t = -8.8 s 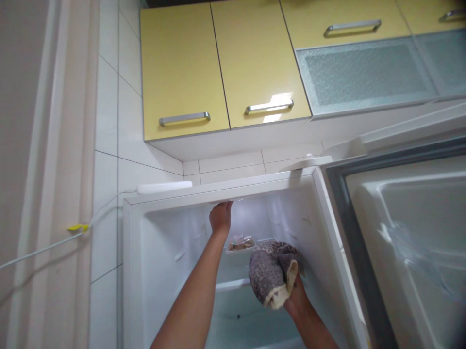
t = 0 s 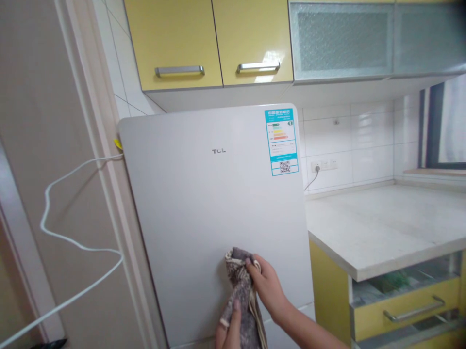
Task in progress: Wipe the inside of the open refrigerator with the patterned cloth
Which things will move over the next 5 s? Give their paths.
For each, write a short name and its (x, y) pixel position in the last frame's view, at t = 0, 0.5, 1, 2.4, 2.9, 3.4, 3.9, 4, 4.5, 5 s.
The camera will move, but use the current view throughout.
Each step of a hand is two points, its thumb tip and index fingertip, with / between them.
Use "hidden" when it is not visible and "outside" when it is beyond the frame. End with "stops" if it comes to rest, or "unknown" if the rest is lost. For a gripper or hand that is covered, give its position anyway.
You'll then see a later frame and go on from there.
gray-brown patterned cloth: (243, 296) (252, 295) (253, 293) (258, 309) (261, 300) (266, 316) (272, 329) (273, 328) (277, 327) (275, 320)
right hand: (247, 260)/(243, 267) (287, 224)/(284, 230) (296, 227)/(301, 239) (310, 236)/(303, 230) (312, 229)/(308, 227) (298, 242)/(302, 243) (265, 267)/(264, 269) (269, 268)/(267, 270) (284, 267)/(272, 258) (301, 300)/(300, 292)

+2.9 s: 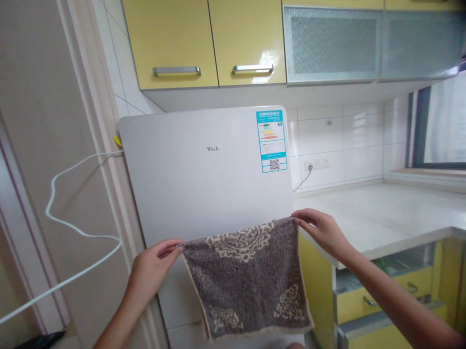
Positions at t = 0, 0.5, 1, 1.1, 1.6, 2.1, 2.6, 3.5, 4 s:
gray-brown patterned cloth: (248, 279) (251, 291) (255, 301) (256, 301) (260, 299) (259, 296) (301, 293) (386, 256) (337, 225)
left hand: (185, 245)/(182, 244) (204, 249)/(202, 250) (249, 252)/(252, 246) (248, 255)/(252, 249) (252, 252)/(250, 249) (250, 252)/(250, 247) (258, 247)/(257, 238) (323, 201)/(324, 196) (298, 191)/(301, 187)
right hand: (295, 219)/(292, 219) (283, 230)/(286, 231) (252, 252)/(251, 253) (255, 252)/(254, 254) (268, 252)/(259, 245) (283, 280)/(283, 274) (309, 232)/(306, 222) (360, 184)/(356, 180) (325, 183)/(326, 181)

